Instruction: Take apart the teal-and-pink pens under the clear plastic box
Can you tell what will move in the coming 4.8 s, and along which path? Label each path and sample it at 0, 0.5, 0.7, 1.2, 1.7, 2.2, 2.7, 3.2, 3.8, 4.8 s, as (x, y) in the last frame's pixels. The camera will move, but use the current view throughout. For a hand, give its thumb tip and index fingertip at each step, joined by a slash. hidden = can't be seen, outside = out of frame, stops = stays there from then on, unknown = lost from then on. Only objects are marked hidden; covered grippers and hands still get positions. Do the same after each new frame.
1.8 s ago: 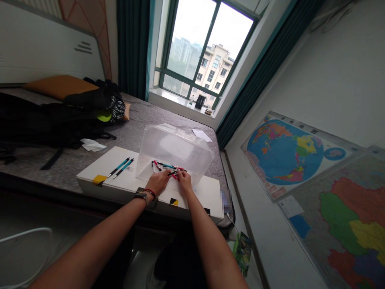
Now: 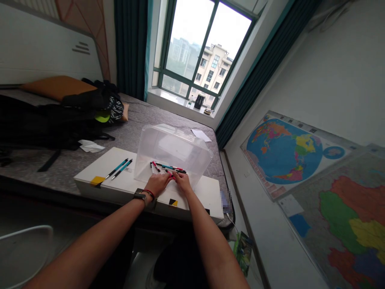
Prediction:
right hand: (173, 172)/(176, 180) (177, 170)/(175, 178) (177, 170)/(175, 178) (177, 170)/(177, 178) (176, 171)/(177, 178) (175, 172)/(177, 178) (175, 172)/(175, 175) (174, 175)/(176, 173) (174, 175)/(176, 173) (181, 171)/(185, 169)

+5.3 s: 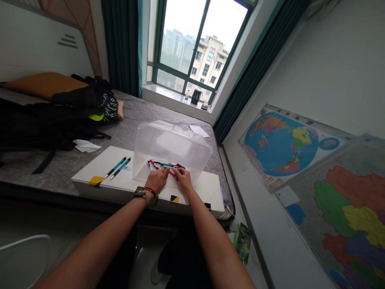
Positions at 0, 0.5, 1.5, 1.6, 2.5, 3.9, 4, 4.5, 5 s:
left hand: (168, 173)/(169, 172) (168, 172)/(168, 170) (169, 174)/(171, 169) (168, 173)/(170, 169) (167, 174)/(169, 163) (169, 175)/(172, 171) stops
right hand: (175, 169)/(175, 171) (182, 164)/(181, 166) (174, 168)/(173, 174) (173, 168)/(172, 175) (179, 167)/(180, 167) (171, 173)/(172, 169) (171, 174)/(171, 169) (173, 171)/(174, 168) (173, 162)/(174, 161)

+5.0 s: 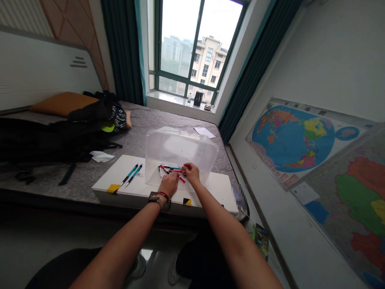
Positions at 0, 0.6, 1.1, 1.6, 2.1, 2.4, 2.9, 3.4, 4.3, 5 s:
teal pen with black grip: (134, 175) (134, 175) (134, 175) (134, 175) (134, 175) (134, 175) (141, 171) (163, 180) (181, 177) (182, 181)
left hand: (179, 177)/(179, 176) (177, 177)/(178, 176) (178, 177)/(178, 176) (180, 178)/(179, 179) (144, 175)/(143, 177) (140, 174)/(136, 170) (140, 169)/(137, 169) (159, 184)/(159, 178) (177, 181)/(180, 178) (178, 183)/(180, 180)
right hand: (182, 166)/(183, 165) (187, 178)/(183, 178) stops

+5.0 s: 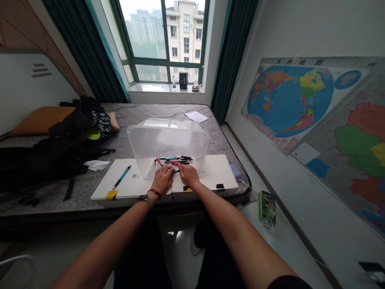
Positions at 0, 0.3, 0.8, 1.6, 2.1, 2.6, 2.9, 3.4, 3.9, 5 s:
right hand: (179, 167)/(180, 169) (180, 166)/(181, 169) (179, 162)/(179, 169) (180, 161)/(181, 170) (180, 161)/(181, 170) (180, 160)/(182, 170) (181, 160)/(182, 168) (185, 161)/(185, 158) (186, 162)/(186, 159) (184, 156)/(185, 163)

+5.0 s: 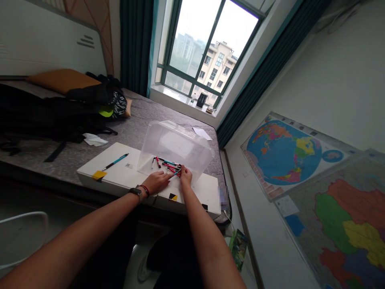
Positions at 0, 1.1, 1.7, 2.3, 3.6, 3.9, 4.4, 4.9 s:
left hand: (167, 181)/(174, 175) (165, 181)/(175, 177) (168, 183)/(175, 183) (170, 176)/(171, 175) (169, 177)/(167, 174) stops
right hand: (183, 165)/(180, 171) (181, 164)/(179, 171) (180, 167)/(179, 174) (180, 168)/(177, 177) (175, 173)/(174, 173) (176, 172)/(176, 171) (180, 168)/(180, 173) (174, 172)/(175, 180)

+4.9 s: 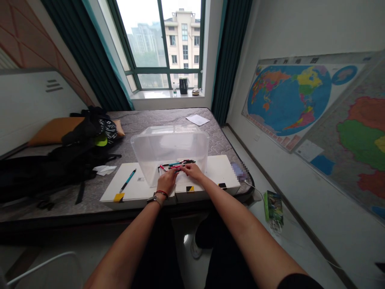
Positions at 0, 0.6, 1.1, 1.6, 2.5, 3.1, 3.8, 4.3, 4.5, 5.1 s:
right hand: (180, 167)/(185, 174) (180, 166)/(185, 173) (180, 169)/(182, 171) (180, 170)/(182, 171) (181, 170)/(183, 168) (181, 170)/(183, 166) (180, 168)/(184, 168) (180, 168)/(183, 168) (184, 164)/(187, 164) (188, 165)/(188, 161)

